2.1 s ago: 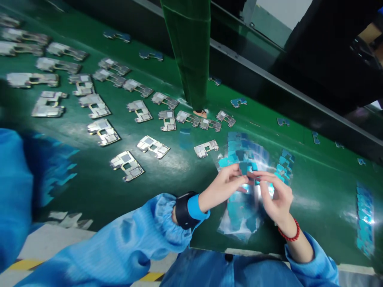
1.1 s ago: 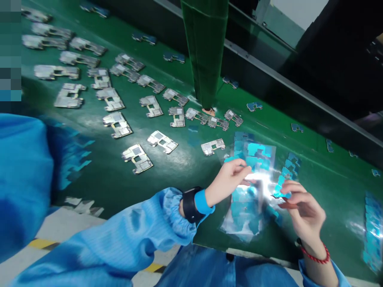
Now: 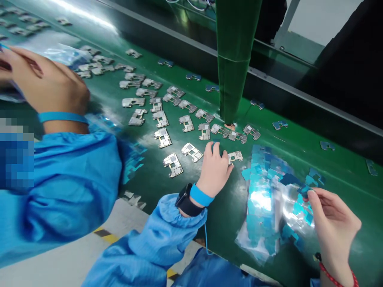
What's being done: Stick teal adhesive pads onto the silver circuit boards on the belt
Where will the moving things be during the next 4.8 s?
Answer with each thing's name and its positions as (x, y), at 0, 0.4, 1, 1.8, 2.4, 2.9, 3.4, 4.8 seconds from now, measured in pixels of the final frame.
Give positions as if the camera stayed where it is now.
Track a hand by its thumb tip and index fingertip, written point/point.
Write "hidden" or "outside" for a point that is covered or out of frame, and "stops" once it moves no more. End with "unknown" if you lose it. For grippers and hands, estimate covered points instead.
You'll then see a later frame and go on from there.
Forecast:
silver circuit board: (234, 157) (240, 151) (273, 188) (274, 194) stops
teal adhesive pad: (294, 183) (295, 189) (280, 192) (277, 197) (276, 196) (276, 196) stops
left hand: (230, 163)/(228, 156) (238, 157)/(238, 155) (266, 190)/(275, 183) (265, 208)/(277, 189) (263, 208)/(276, 189) (264, 207)/(276, 189) (267, 205)/(276, 188) (269, 199)/(275, 190)
right hand: (307, 193)/(311, 193) (304, 196)/(307, 195) (292, 196)/(293, 195) (288, 198)/(289, 196) stops

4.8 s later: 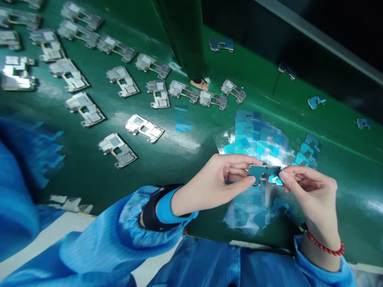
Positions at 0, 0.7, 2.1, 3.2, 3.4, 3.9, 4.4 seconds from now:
silver circuit board: (265, 174) (266, 174) (269, 172) hidden hidden hidden (316, 107)
teal adhesive pad: (265, 173) (266, 174) (269, 172) hidden hidden hidden (316, 107)
left hand: (258, 182)/(266, 167) (255, 178)/(262, 167) (254, 176)/(262, 164) (278, 214)/(270, 210) (278, 218)/(265, 218) (277, 208)/(272, 185) (265, 179)/(268, 173)
right hand: (279, 175)/(280, 175) (277, 176)/(280, 172) (279, 176)/(279, 168) (273, 171)/(265, 181) (268, 172)/(268, 186) (274, 148)/(277, 157) (319, 108)/(317, 106)

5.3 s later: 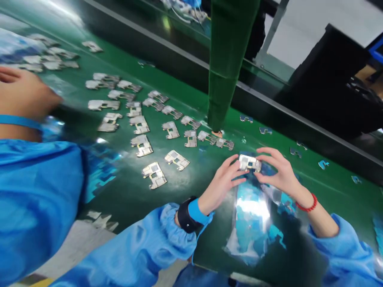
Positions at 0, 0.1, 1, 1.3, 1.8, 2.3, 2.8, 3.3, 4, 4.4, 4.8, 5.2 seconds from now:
silver circuit board: (250, 163) (250, 178) (243, 181) (248, 196) (248, 195) (250, 197) (246, 194) (252, 197) (249, 196) (252, 189) (258, 195) (261, 197)
teal adhesive pad: hidden hidden hidden hidden (258, 185) (275, 184) (293, 183) (266, 192) (267, 192) (265, 196) (265, 196) (261, 198)
clear plastic backing sheet: (265, 182) (265, 182) (265, 182) (263, 189) (261, 186) (263, 190) (262, 190) (266, 180) stops
left hand: (242, 165)/(242, 159) (250, 173)/(249, 167) (245, 175)/(248, 179) (258, 190)/(258, 196) (259, 192)/(261, 199) (257, 191)/(259, 199) (253, 189)/(255, 196) (257, 188)/(260, 196) (254, 192)/(258, 187) (255, 189)/(255, 179) (254, 194)/(262, 185) (257, 205)/(264, 190)
right hand: (255, 171)/(255, 161) (258, 187)/(256, 173) (267, 195)/(265, 186) (258, 208)/(257, 195) (259, 200)/(258, 192) (281, 187)/(276, 188) (301, 188)/(292, 188) (267, 201)/(262, 199) (278, 197)/(278, 197) (275, 201)/(275, 197) (275, 200)/(275, 198) (273, 202)/(274, 199)

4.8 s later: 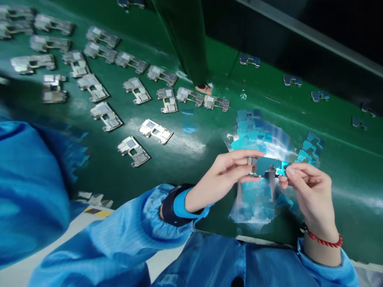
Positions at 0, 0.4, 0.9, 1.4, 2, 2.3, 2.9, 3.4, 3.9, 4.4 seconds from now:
left hand: (256, 167)/(268, 155) (259, 182)/(271, 161) (255, 186)/(271, 159) (255, 186)/(270, 158) (259, 183)/(268, 158) (256, 182)/(268, 158) (259, 181)/(267, 158) (263, 173)/(269, 158) stops

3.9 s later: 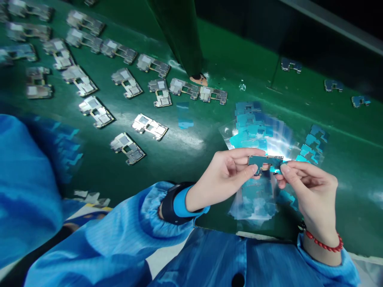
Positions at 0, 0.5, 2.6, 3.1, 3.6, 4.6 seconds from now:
silver circuit board: (265, 164) (266, 165) hidden (337, 73) stops
teal adhesive pad: (266, 163) (266, 164) hidden (337, 73) stops
teal adhesive pad: hidden hidden hidden (280, 136) (269, 131) (299, 117)
clear plastic backing sheet: (277, 140) (277, 140) (277, 140) (280, 149) (268, 151) (285, 155)
left hand: (262, 168)/(267, 153) (262, 167)/(267, 154) (238, 143)/(240, 128) (244, 148)/(247, 127) (255, 144)/(254, 140) (248, 138)/(252, 135)
right hand: (281, 170)/(282, 166) (281, 168)/(283, 166) (294, 89)/(293, 109) (285, 155)/(292, 151) (271, 160)/(283, 143) (317, 116)/(305, 121)

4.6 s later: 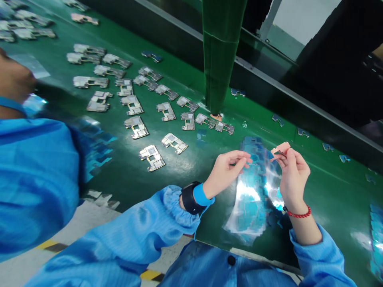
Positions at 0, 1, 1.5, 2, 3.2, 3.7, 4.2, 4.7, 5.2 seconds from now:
silver circuit board: (174, 143) (174, 143) (176, 143) (177, 142) (261, 195) (265, 178) (272, 182) stops
teal adhesive pad: (280, 149) (331, 211) (319, 205) (304, 199) (290, 178) (277, 184) (272, 184) stops
clear plastic backing sheet: (272, 171) (316, 224) hidden hidden hidden (331, 236) stops
left hand: (248, 159)/(250, 158) (297, 164)/(295, 152) (194, 140)/(195, 133) (190, 146)/(183, 139) (269, 194)/(270, 187) (265, 174)/(267, 169) (265, 185)/(274, 173) stops
right hand: (289, 149)/(283, 152) (335, 205)/(324, 207) unknown

